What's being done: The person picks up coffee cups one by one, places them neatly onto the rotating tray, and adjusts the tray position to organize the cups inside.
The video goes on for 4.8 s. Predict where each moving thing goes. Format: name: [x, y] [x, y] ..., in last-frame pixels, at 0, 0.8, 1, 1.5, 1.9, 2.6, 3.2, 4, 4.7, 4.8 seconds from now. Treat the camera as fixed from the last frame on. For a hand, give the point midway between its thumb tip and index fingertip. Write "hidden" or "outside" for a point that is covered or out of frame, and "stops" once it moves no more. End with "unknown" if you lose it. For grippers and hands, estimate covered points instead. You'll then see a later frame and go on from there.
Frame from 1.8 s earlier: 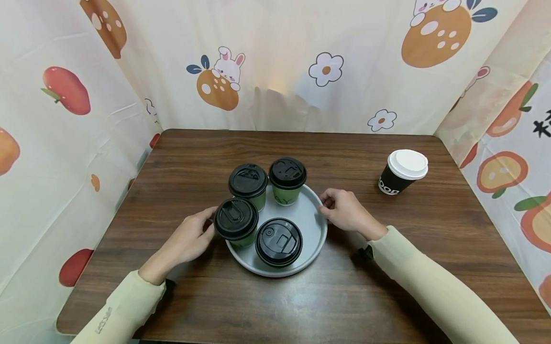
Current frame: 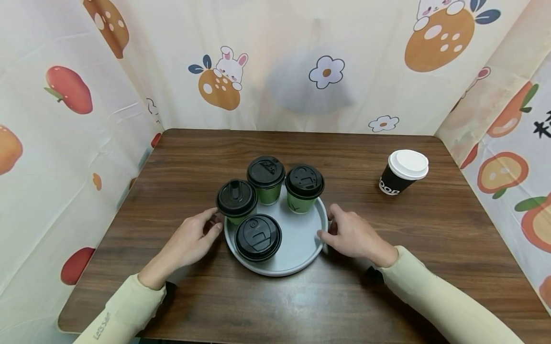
right hand: [324, 230] [322, 241] [322, 242] [322, 244] [321, 244] [348, 212] [370, 189] [406, 172] [416, 169] [416, 169]

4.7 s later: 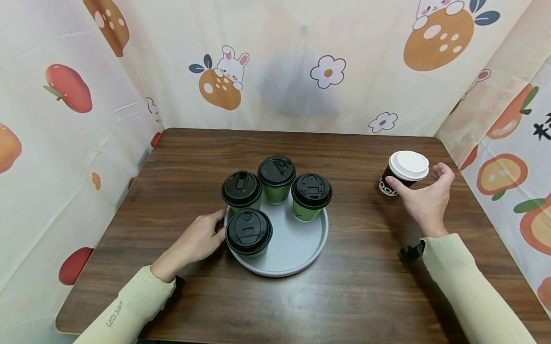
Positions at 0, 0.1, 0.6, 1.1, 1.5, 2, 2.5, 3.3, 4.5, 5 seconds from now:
black coffee cup with white lid: [403, 174] [403, 174] [403, 173] [403, 174] [404, 173] [405, 174] [401, 176] [390, 186] [369, 200] [361, 208]
right hand: [416, 170] [416, 170] [410, 171] [405, 172] [404, 171] [405, 172] [399, 175] [385, 186] [365, 202] [357, 210]

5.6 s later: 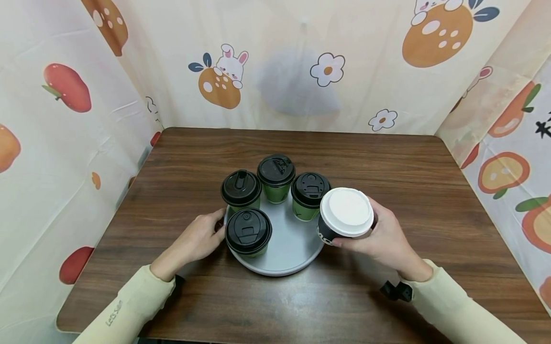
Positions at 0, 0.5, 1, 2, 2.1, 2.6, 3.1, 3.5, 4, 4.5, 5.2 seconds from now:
black coffee cup with white lid: [344, 217] [333, 223] [324, 227] [309, 232] [308, 232] [302, 234] stops
right hand: [340, 221] [328, 227] [319, 231] [304, 238] [303, 237] [299, 240] [297, 242] [297, 243] [298, 245] [298, 245] [317, 243]

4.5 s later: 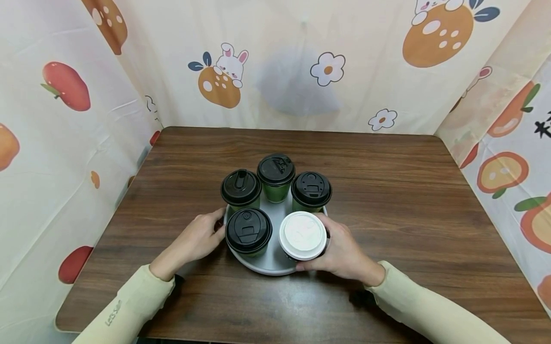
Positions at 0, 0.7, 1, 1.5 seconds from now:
right hand: [298, 245] [317, 242] [324, 238] unknown

